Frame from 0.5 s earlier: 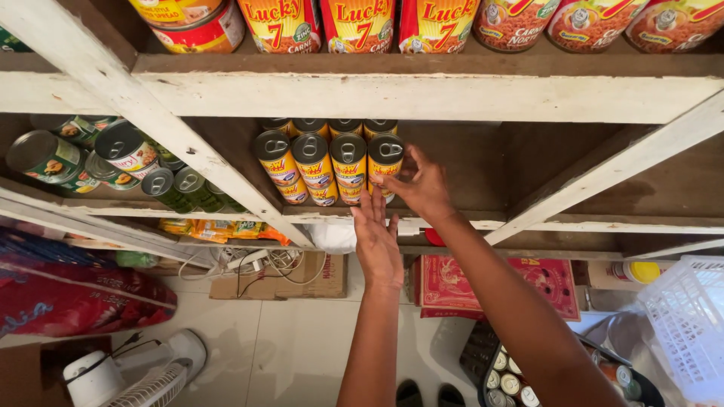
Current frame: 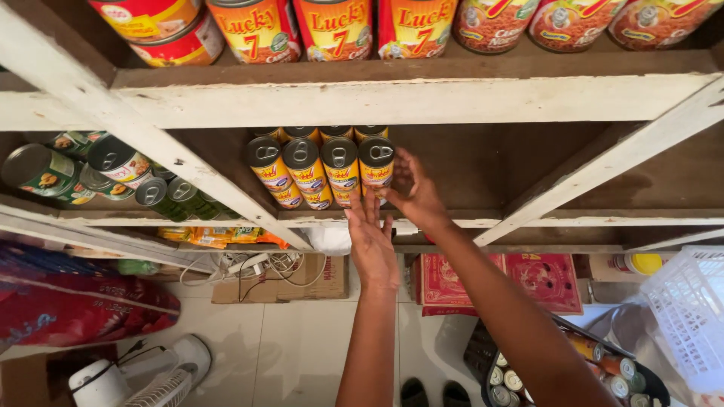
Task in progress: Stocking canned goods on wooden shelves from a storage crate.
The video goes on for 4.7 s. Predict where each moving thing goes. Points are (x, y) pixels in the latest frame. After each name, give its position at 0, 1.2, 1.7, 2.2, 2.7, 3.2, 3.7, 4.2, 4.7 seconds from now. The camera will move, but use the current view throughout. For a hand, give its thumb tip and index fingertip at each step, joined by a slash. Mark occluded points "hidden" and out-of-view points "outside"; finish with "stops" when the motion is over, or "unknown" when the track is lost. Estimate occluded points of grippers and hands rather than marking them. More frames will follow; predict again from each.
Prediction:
orange-yellow labeled can: hidden outside outside outside outside outside outside (632, 392) (594, 357)
left hand: (346, 214)/(354, 189) (487, 350)/(488, 343) (533, 370)/(534, 364) (526, 373)/(526, 368) (519, 374)/(519, 369) (522, 376)/(521, 373) (522, 378)/(523, 373) (572, 366)/(566, 363) (574, 338)/(568, 321)
right hand: (379, 191)/(395, 149) (543, 382)/(538, 368) outside outside outside outside outside outside/(633, 392) (617, 386)/(627, 335)

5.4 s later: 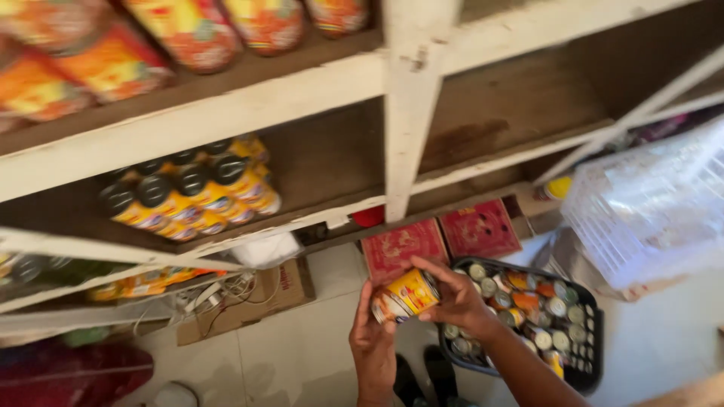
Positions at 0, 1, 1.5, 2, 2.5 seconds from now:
orange-yellow labeled can: (405, 296) (230, 250) (154, 157) hidden hidden
left hand: (392, 319)/(373, 283) (224, 283)/(202, 255) (228, 269)/(229, 243) (249, 276)/(254, 257) (259, 279)/(264, 261)
right hand: (421, 319)/(412, 261) (225, 281)/(224, 241) (144, 157)/(151, 135) (141, 99)/(136, 73) (132, 103)/(127, 70)

